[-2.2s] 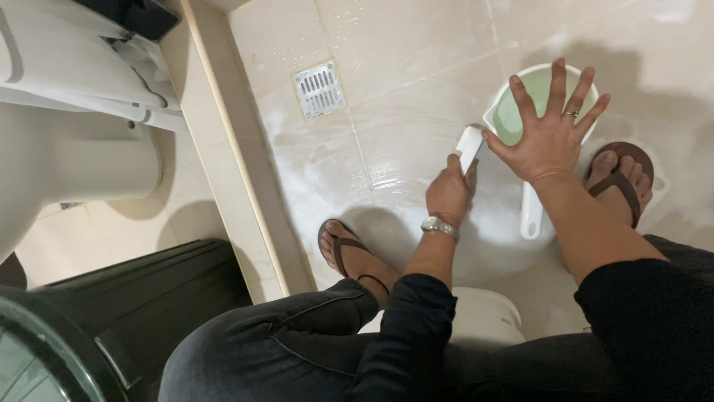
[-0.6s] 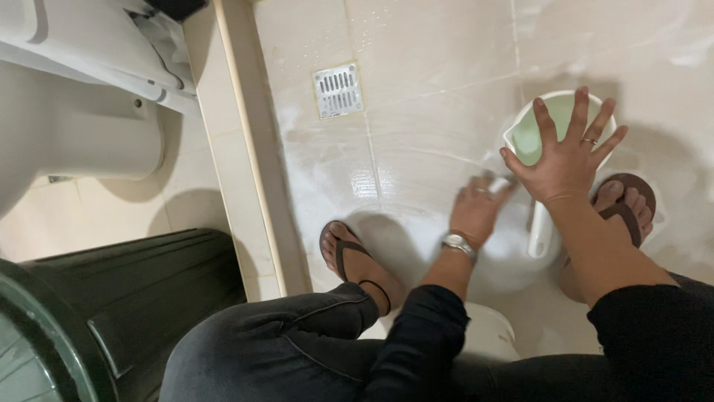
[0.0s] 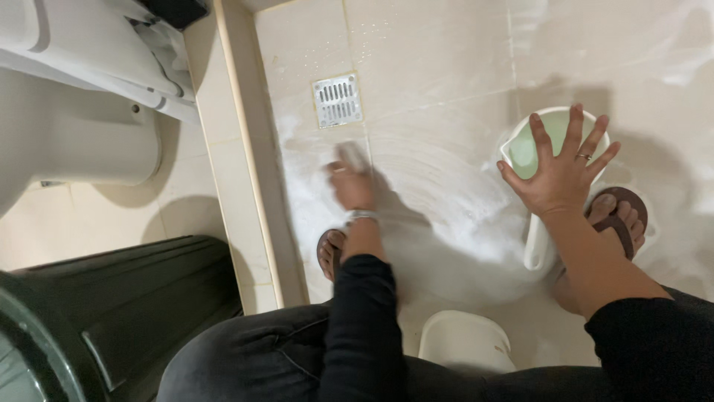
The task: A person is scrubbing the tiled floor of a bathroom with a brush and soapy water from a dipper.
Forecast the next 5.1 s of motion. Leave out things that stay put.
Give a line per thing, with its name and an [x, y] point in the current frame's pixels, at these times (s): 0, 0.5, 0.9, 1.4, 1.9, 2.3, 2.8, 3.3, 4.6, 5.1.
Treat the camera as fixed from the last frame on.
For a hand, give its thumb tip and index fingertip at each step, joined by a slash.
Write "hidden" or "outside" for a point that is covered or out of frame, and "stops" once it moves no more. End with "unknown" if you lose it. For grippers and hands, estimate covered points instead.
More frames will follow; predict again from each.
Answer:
white scrub brush: [351, 159] [430, 149] [304, 147] [460, 128] [291, 133] [466, 120] [289, 142] [422, 178] [445, 151] [295, 173]
left hand: [357, 160]/[342, 149] [431, 165]/[441, 129] [316, 156]/[283, 137] [443, 149]/[449, 109] [311, 137]/[275, 123] [455, 139]/[473, 99] [305, 155]/[278, 130] [420, 192]/[431, 160] [430, 166]/[456, 134] [306, 190]/[279, 162]

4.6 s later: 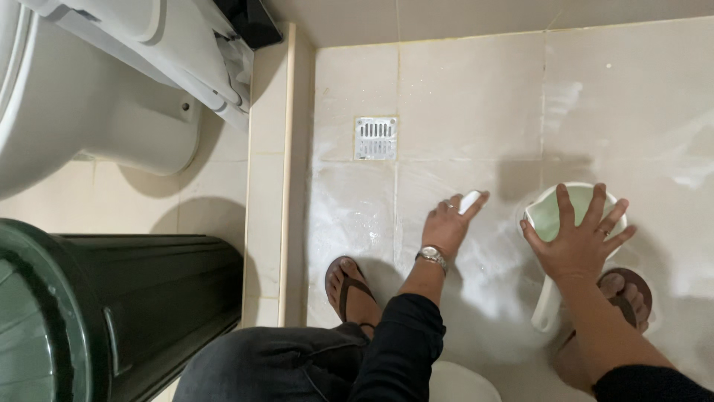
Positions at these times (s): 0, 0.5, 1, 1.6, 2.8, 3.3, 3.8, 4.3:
white scrub brush: [469, 203] [321, 196] [474, 200] [363, 185] [463, 226] [360, 190] [457, 209] [391, 174]
left hand: [451, 214]/[482, 190] [328, 214]/[309, 183] [455, 208]/[488, 187] [364, 202]/[354, 168] [454, 240]/[478, 216] [365, 206]/[355, 174] [448, 219]/[471, 197] [391, 192]/[394, 160]

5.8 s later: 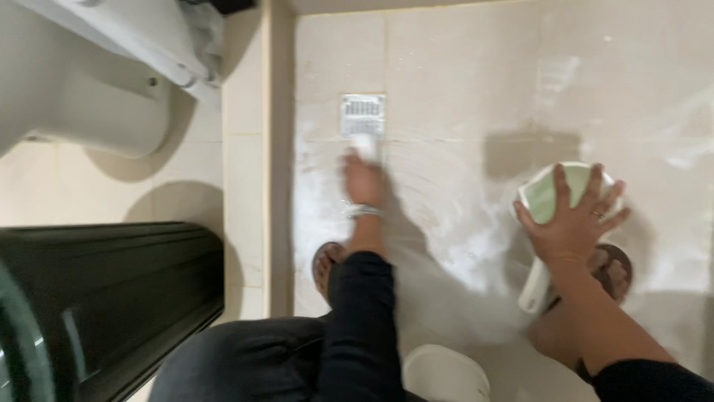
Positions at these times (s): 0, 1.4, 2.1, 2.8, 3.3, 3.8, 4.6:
white scrub brush: [364, 151] [426, 133] [356, 101] [313, 101] [422, 87] [395, 134] [498, 217]
left hand: [374, 164]/[356, 152] [414, 152]/[414, 126] [367, 120]/[347, 101] [330, 116]/[306, 104] [412, 107]/[411, 87] [392, 153]/[383, 138] [485, 240]/[489, 212]

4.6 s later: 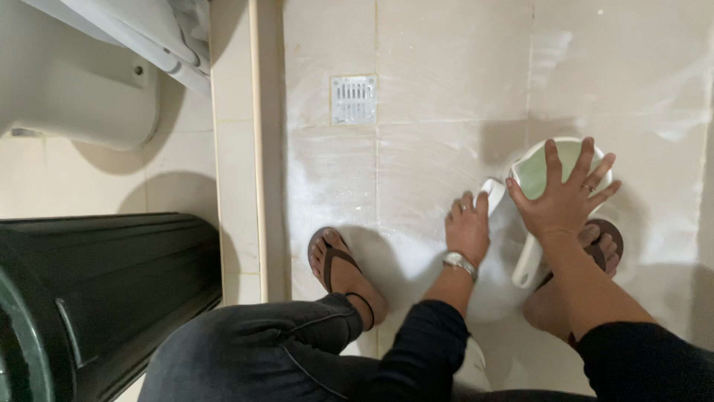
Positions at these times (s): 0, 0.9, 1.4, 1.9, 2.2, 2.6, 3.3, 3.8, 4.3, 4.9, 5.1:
white scrub brush: [489, 197] [380, 146] [371, 138] [476, 224] [396, 176] [311, 167] [350, 121] [398, 136] [423, 135] [299, 157] [363, 156]
left hand: [477, 220]/[480, 191] [390, 161]/[374, 147] [375, 162]/[363, 143] [458, 234]/[466, 218] [392, 194]/[383, 175] [332, 177]/[306, 171] [348, 137]/[337, 129] [399, 154]/[388, 134] [416, 154]/[412, 133] [316, 170]/[296, 165] [367, 174]/[353, 157]

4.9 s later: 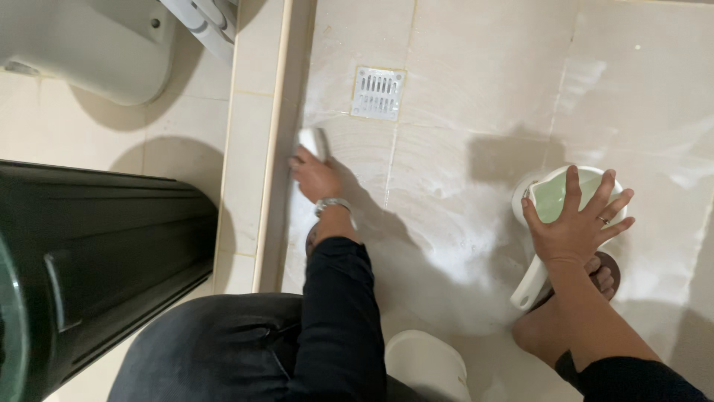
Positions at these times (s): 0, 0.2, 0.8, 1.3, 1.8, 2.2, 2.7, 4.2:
white scrub brush: [312, 146] [379, 156] [457, 175] [399, 147] [461, 162] [361, 132] [383, 132] [493, 177]
left hand: [328, 163]/[308, 154] [379, 176]/[368, 156] [444, 194]/[445, 173] [404, 163]/[387, 144] [442, 173]/[448, 155] [370, 154]/[352, 134] [389, 153]/[374, 133] [465, 181]/[480, 169]

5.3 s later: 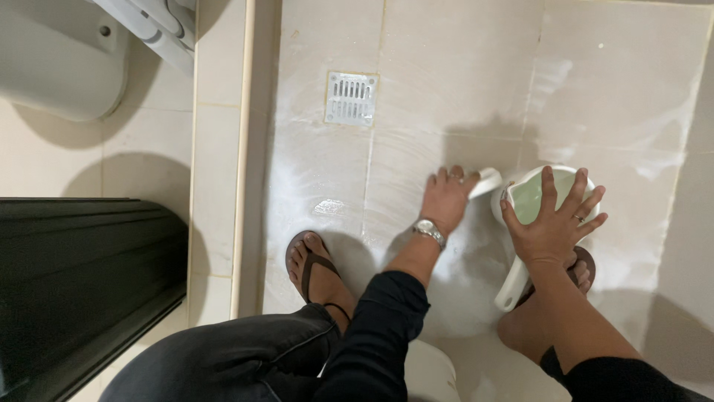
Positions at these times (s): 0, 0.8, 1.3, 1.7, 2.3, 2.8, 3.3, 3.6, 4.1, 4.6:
white scrub brush: [483, 183] [440, 187] [412, 187] [385, 163] [412, 160] [469, 135] [475, 163] [432, 190] [534, 175] [458, 183]
white plastic water dipper: [549, 207] [555, 192] [551, 194] [491, 242] [482, 254] [476, 257] [419, 224] [363, 190] [351, 192] [361, 227]
left hand: [456, 187]/[470, 170] [422, 197]/[433, 177] [403, 208]/[402, 183] [393, 187]/[373, 163] [434, 195]/[412, 166] [454, 239]/[450, 222] [388, 197]/[401, 180] [328, 179]/[330, 153] [398, 209]/[377, 151] [402, 234]/[378, 188]
right hand: [504, 201]/[546, 169] [510, 190]/[552, 151] [501, 209]/[534, 159] [448, 260]/[466, 213] [419, 180]/[433, 146] [464, 152]/[492, 129] [468, 181]/[494, 147] [439, 207]/[443, 168] [518, 192]/[544, 159] [459, 203]/[468, 180]

